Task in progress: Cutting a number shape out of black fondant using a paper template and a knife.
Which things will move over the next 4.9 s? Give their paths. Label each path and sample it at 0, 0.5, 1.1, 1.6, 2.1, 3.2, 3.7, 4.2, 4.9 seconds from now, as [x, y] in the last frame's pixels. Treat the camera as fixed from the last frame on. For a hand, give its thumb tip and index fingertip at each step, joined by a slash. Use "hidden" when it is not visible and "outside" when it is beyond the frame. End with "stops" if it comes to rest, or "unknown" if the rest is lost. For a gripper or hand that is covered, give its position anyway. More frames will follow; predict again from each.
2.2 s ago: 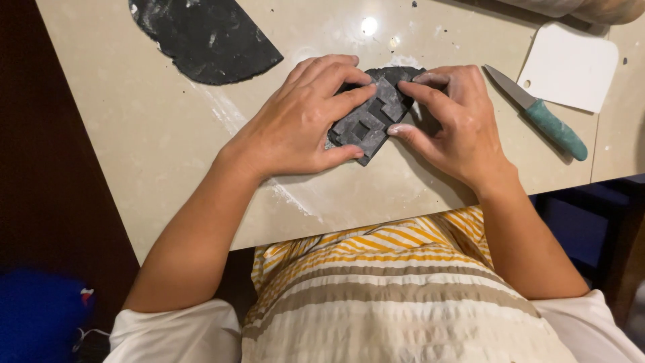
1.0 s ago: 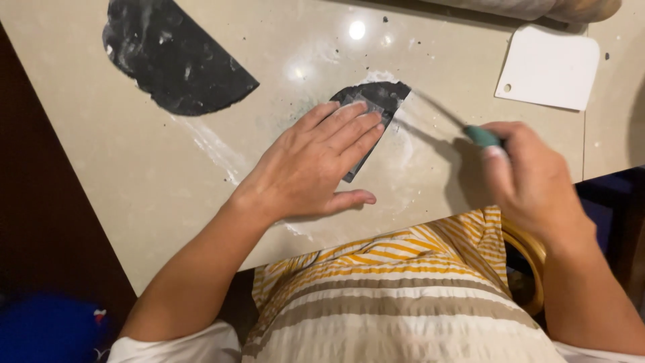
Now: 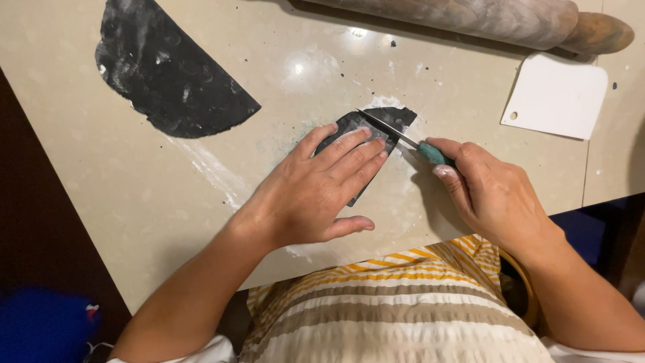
green-handled knife: [417, 146] [416, 146] [414, 145] [415, 142] [428, 159] [501, 175] [500, 150] [485, 114] [489, 154]
black fondant piece with paper template: [361, 143] [361, 143] [361, 143] [361, 143] [361, 143] [361, 143] [361, 143] [372, 142] [378, 179]
wedge-shaped black fondant scrap: hidden hidden hidden [401, 119] [401, 119] [339, 26] [236, 31] [236, 31] hidden
left hand: [373, 225]/[378, 150] [371, 225]/[378, 152] [371, 226]/[377, 151] [372, 226]/[379, 152] [371, 228]/[378, 153] [341, 50]/[331, 33] [344, 154]/[312, 101] [384, 165]/[373, 89] [375, 213]/[427, 132]
right hand: [437, 171]/[433, 144] [437, 170]/[433, 145] [432, 169]/[437, 146] [435, 165]/[446, 151] [443, 180]/[455, 165] [512, 197]/[522, 181] [506, 172]/[513, 156] [470, 146]/[467, 123] [480, 182]/[484, 159]

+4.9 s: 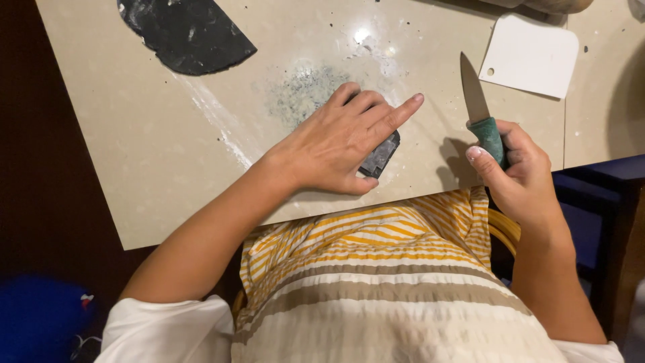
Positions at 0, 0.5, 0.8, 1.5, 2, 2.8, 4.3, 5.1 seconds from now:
green-handled knife: [481, 119] [424, 115] [405, 123] [402, 126] [403, 125] [413, 131] [469, 130] [457, 154]
black fondant piece with paper template: [371, 147] [363, 132] stops
thin black fondant strip: hidden hidden hidden hidden hidden [384, 112] [421, 108] [313, 29]
left hand: [368, 182]/[419, 94] [353, 200]/[360, 159] [385, 202]/[384, 140] [388, 199]/[387, 139] [388, 199]/[388, 139] [388, 198]/[389, 138] [410, 120]/[414, 93] unknown
right hand: [472, 152]/[476, 129] [438, 139]/[441, 109] [423, 144]/[419, 114] [426, 150]/[415, 111] [431, 153]/[416, 111] [438, 157]/[424, 117] [487, 154]/[483, 124] [472, 179]/[470, 148]

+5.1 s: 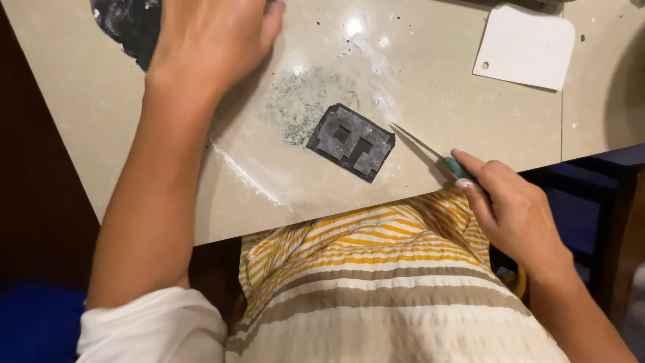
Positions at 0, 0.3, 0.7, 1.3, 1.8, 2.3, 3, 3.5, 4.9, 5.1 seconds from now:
green-handled knife: [445, 159] [434, 161] [439, 145] [406, 109] [435, 109] [417, 157] [427, 130] [453, 136] [454, 140] [418, 149]
thin black fondant strip: [287, 40] [238, 6] [238, 6] hidden hidden hidden hidden hidden hidden hidden
right hand: [462, 184]/[459, 153] [452, 187]/[446, 156] [453, 170]/[447, 138] [415, 138]/[416, 120] [431, 147]/[430, 129] [445, 153]/[416, 142] [451, 122]/[423, 118] [477, 140]/[453, 122] [481, 140]/[455, 124] [444, 142]/[412, 134]

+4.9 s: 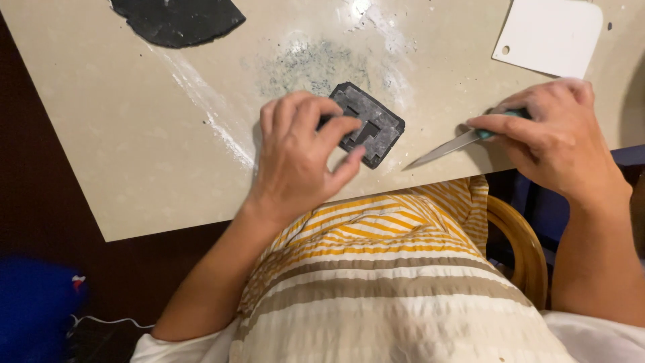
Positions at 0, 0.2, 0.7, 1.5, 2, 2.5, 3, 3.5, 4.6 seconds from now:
green-handled knife: [476, 135] [439, 141] [444, 127] [431, 132] [483, 162] [455, 166] stops
left hand: [363, 154]/[356, 126] [374, 143]/[382, 122] [380, 153]/[388, 137] [380, 158]/[390, 138] [381, 184]/[395, 147] stops
right hand: [503, 136]/[479, 118] [466, 136]/[435, 126] [455, 134]/[434, 123] [444, 134]/[427, 125] [486, 178]/[497, 157] [465, 183]/[456, 162] stops

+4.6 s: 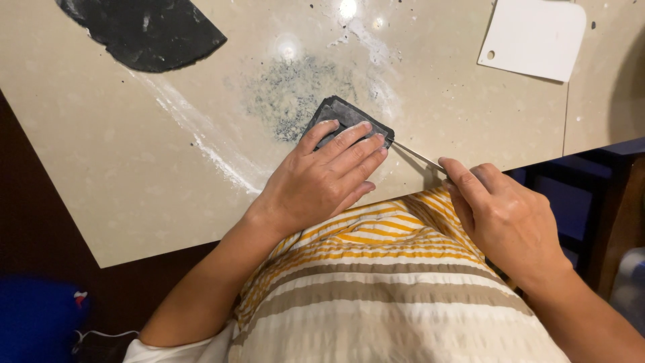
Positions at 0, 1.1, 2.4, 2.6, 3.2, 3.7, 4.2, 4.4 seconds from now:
green-handled knife: [441, 168] [444, 100] [527, 64] [537, 65] [430, 146] [412, 134] [405, 132] [405, 133]
left hand: [372, 187]/[382, 151] [370, 193]/[381, 157] [429, 120]/[436, 71] [452, 61]/[450, 46] [384, 198]/[386, 146] stops
right hand: [452, 187]/[447, 163] [481, 91]/[436, 100] [554, 65]/[523, 60] [550, 82]/[533, 62] [447, 173]/[442, 139] [429, 161]/[424, 127] [425, 163]/[418, 120] [426, 165]/[418, 120]

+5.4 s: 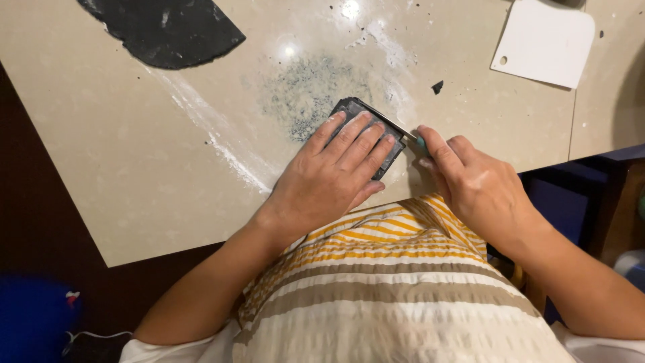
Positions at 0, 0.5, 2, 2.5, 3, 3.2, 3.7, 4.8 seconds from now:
green-handled knife: [413, 138] [422, 149] [491, 155] [502, 125] [458, 145] [440, 153] [424, 145] [421, 148]
black fondant piece with paper template: [363, 137] [363, 137] [363, 137] [367, 138] [336, 111] stops
thin black fondant strip: hidden [383, 116] [376, 53] [299, 8] [299, 8] [299, 8] hidden hidden
left hand: [382, 189]/[386, 138] [381, 188]/[386, 139] [356, 36]/[360, 35] [399, 176]/[379, 117] [335, 158]/[343, 122] [331, 164]/[344, 135] [342, 162]/[356, 139] [341, 163]/[356, 140]
right hand: [434, 168]/[425, 129] [438, 181]/[433, 139] [501, 175]/[506, 153] [483, 146]/[498, 124] [457, 163]/[461, 140] [453, 160]/[441, 135] [432, 158]/[421, 137] [436, 161]/[425, 141]

